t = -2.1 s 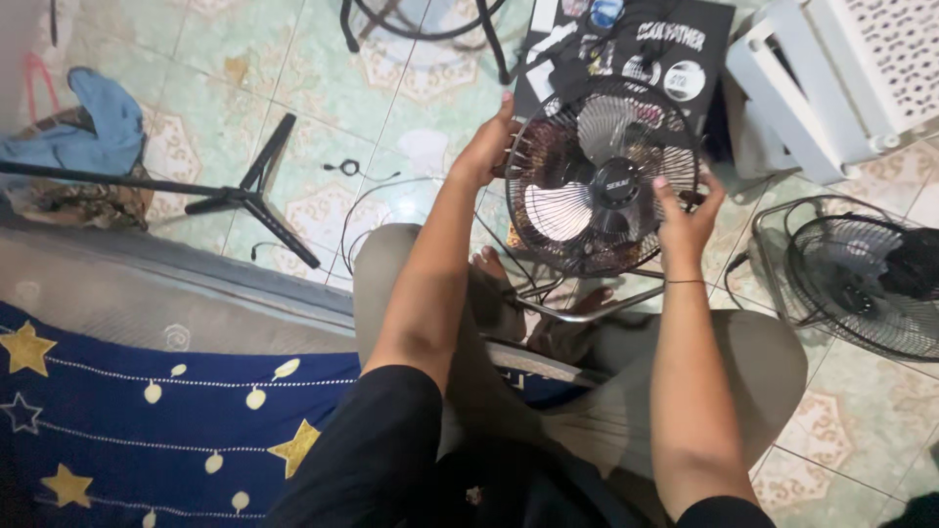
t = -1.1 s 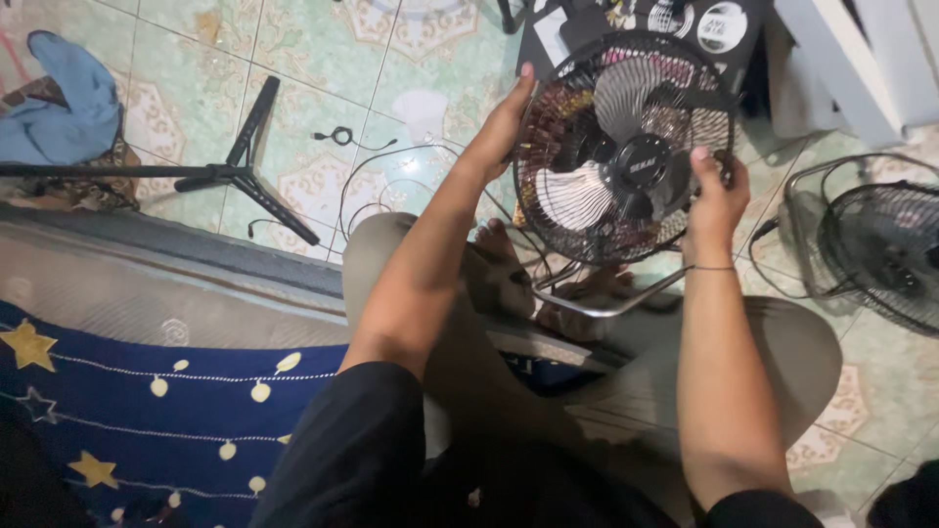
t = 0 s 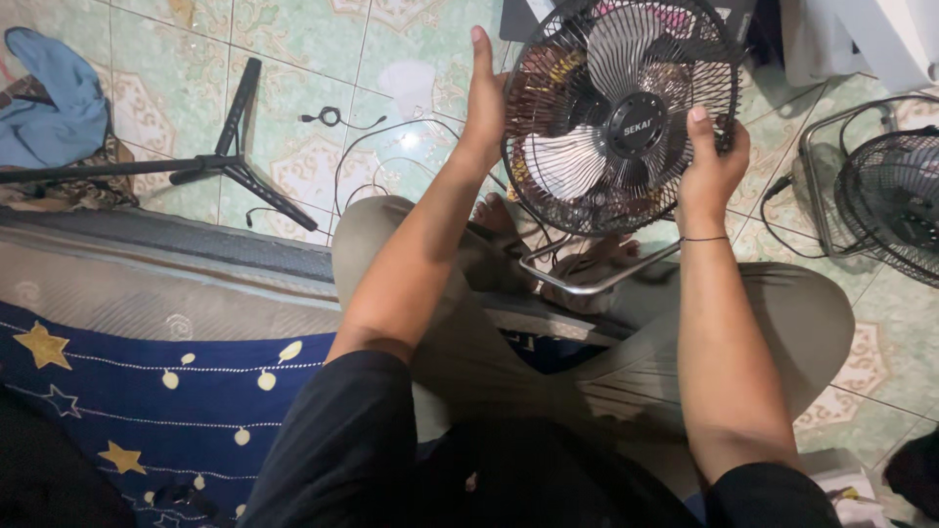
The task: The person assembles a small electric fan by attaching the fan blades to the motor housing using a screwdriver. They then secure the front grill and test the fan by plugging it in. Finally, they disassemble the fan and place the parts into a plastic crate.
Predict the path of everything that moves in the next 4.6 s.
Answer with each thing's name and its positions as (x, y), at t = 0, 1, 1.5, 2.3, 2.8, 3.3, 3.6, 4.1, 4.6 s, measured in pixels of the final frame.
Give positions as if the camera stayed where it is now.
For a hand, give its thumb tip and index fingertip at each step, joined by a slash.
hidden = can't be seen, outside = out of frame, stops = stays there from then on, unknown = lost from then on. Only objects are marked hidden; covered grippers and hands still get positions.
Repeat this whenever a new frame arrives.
black Sekai desk fan: (621, 120) (576, 150) (570, 147) (574, 150) (575, 145) (579, 137) (585, 146) (623, 140) (608, 143)
left hand: (475, 38)/(549, 80) (543, 113)/(494, 83) (539, 110)/(496, 80) (552, 123)/(517, 77) (559, 123)/(524, 68) (540, 110)/(495, 62) (544, 147)/(477, 82) (565, 174)/(522, 59) (536, 187)/(521, 71)
right hand: (701, 114)/(715, 113) (698, 113)/(699, 95) (724, 41)/(694, 65) (731, 21)/(639, 50) (711, 29)/(636, 53) (707, 52)/(673, 63) (662, 155)/(666, 103) (678, 198)/(733, 97) (644, 227)/(721, 133)

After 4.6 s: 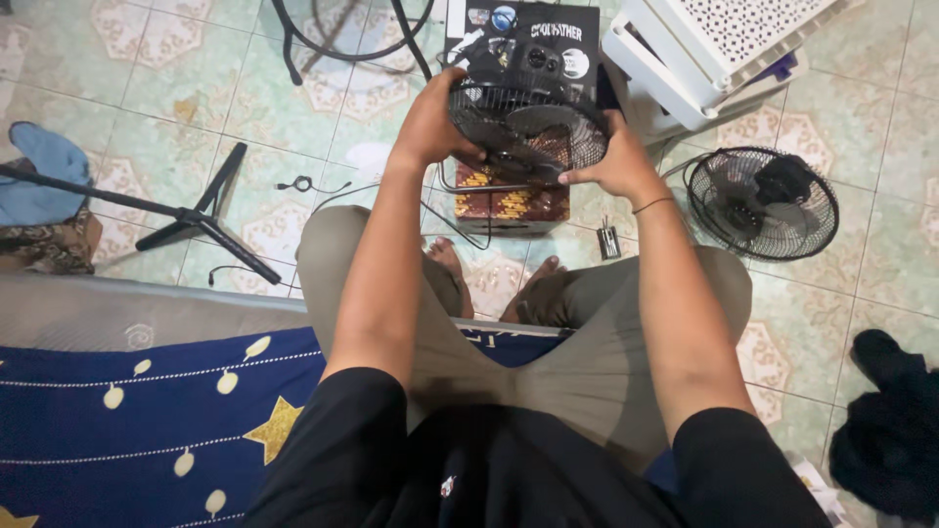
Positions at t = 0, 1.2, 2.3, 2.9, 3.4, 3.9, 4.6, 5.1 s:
black Sekai desk fan: (525, 120) (509, 134) (519, 126) (514, 109) (530, 114) (522, 122) (523, 130) (524, 136)
left hand: (480, 157)/(460, 72) (495, 191)/(472, 182) (463, 172)/(452, 159) (438, 59)/(438, 70) (466, 105)/(449, 110) (447, 85)/(444, 96) (493, 147)/(476, 78) (491, 152)/(478, 77)
right hand: (561, 181)/(598, 113) (522, 170)/(532, 104) (546, 157)/(575, 60) (554, 163)/(585, 81) (589, 151)/(609, 64) (574, 180)/(579, 115) (534, 68)/(541, 60) (523, 78)/(540, 72)

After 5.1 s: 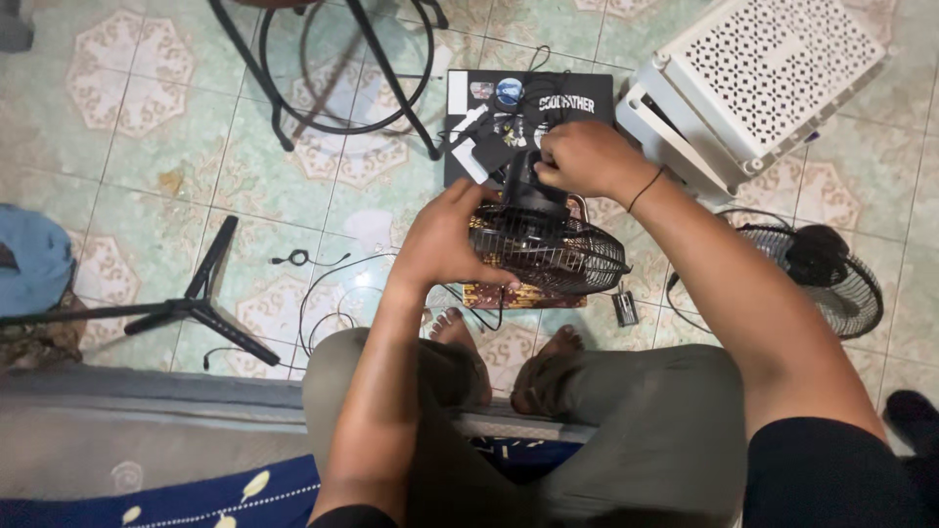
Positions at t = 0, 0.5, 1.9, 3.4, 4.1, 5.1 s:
black Sekai desk fan: (543, 235) (543, 240) (537, 224) (554, 220) (559, 254) (577, 260)
left hand: (513, 280)/(496, 194) (515, 287)/(497, 200) (464, 314)/(440, 297) (528, 310)/(537, 296) (552, 294)/(543, 239) (373, 302)/(366, 287)
right hand: (541, 172)/(560, 163) (533, 161)/(551, 184) (589, 301)/(602, 210) (542, 405)/(538, 403) (589, 254)/(585, 252) (382, 326)/(381, 286)

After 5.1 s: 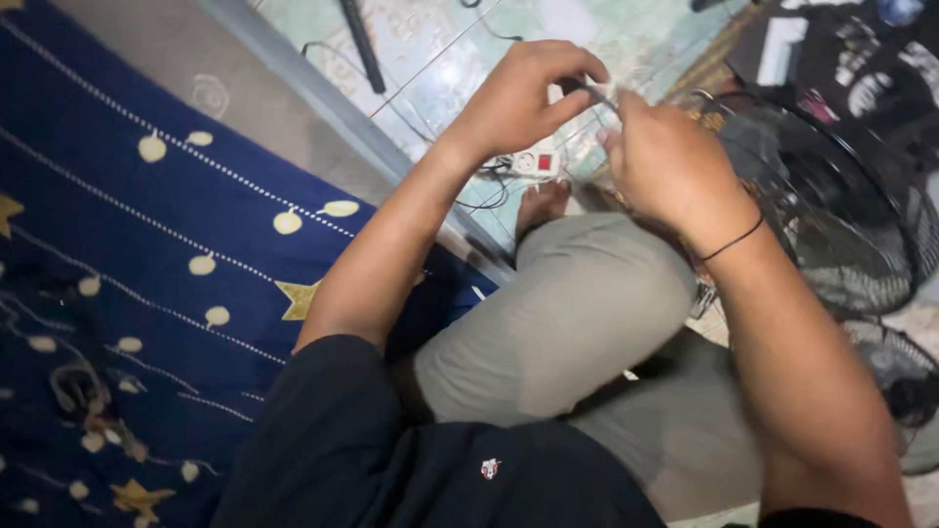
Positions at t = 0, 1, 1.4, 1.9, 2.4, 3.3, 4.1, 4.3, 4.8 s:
black Sekai desk fan: (814, 198) (814, 198) (814, 198) (814, 198) (814, 198) (814, 198) (805, 209) (817, 201) (887, 229)
left hand: (576, 109)/(583, 88) (496, 94)/(490, 111) (502, 90)/(495, 106) (524, 73)/(520, 72) (520, 89)/(520, 86) (909, 185)/outside (832, 110)/(886, 99) (737, 179)/(858, 91) (794, 199)/(915, 141)
right hand: (599, 141)/(624, 97) (513, 191)/(516, 184) (505, 186)/(513, 174) (596, 166)/(606, 169) outside outside (775, 302)/(899, 238) (756, 278)/(863, 221) (804, 321)/(938, 272)

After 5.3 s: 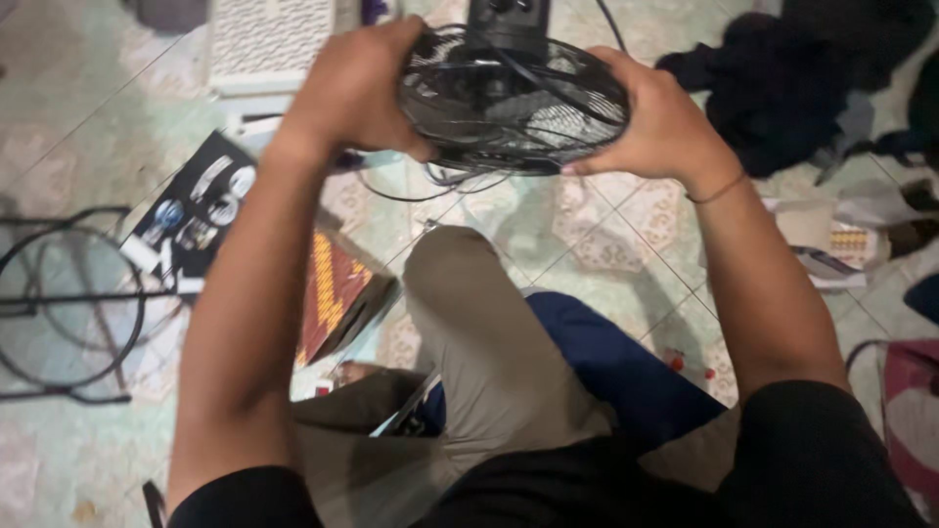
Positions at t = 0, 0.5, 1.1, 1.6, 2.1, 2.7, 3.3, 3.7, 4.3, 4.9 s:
black Sekai desk fan: (511, 95) (603, 193) (592, 181) (597, 173) (596, 159) (593, 152) (602, 153) stops
black desk fan with dark blades: (508, 93) (508, 93) (508, 93) (534, 72) (536, 64) (521, 58) stops
black sticker-covered laptop: (198, 213) (198, 213) (198, 213) (198, 213) (198, 213) (198, 213) (180, 219) (191, 225) (271, 306) (211, 301)
left hand: (422, 148)/(414, 51) (538, 204)/(563, 156) (537, 183)/(567, 142) (495, 108)/(489, 19) (498, 101)/(488, 33) (288, 305)/(263, 345) (307, 319)/(315, 344) (193, 253)/(210, 248) (358, 351)/(372, 337) (368, 317)/(367, 319)
right hand: (569, 176)/(585, 58) (614, 251)/(642, 195) (595, 237)/(634, 191) (607, 232)/(650, 188) (598, 215)/(641, 176) (607, 156)/(663, 96) (286, 184)/(307, 163) (305, 181)/(299, 168) (340, 189)/(319, 180) (264, 186)/(245, 185)

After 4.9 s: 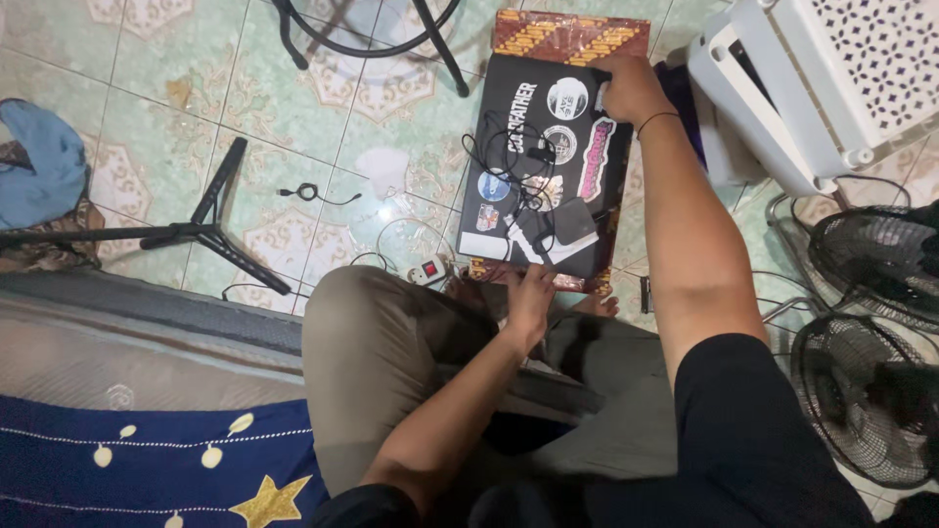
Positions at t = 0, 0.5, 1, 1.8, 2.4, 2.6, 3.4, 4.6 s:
black sticker-covered laptop: (537, 166) (563, 188) (575, 208) stops
black power adapter with cable: (565, 220) (565, 220) (565, 220) (598, 279) (667, 453) (672, 499) outside (314, 284)
left hand: (540, 266)/(530, 261) (505, 274)/(473, 267) (532, 223)/(531, 217) (520, 205)/(488, 167) (620, 232)/(601, 187) (605, 210)/(600, 167) (626, 286)/(601, 250) (300, 151)/(364, 129)
right hand: (603, 85)/(590, 65) (632, 134)/(647, 117) (618, 186)/(633, 181) (585, 255)/(597, 208) (677, 231)/(707, 199) (607, 265)/(611, 243) (688, 260)/(709, 266) (619, 264)/(616, 262)

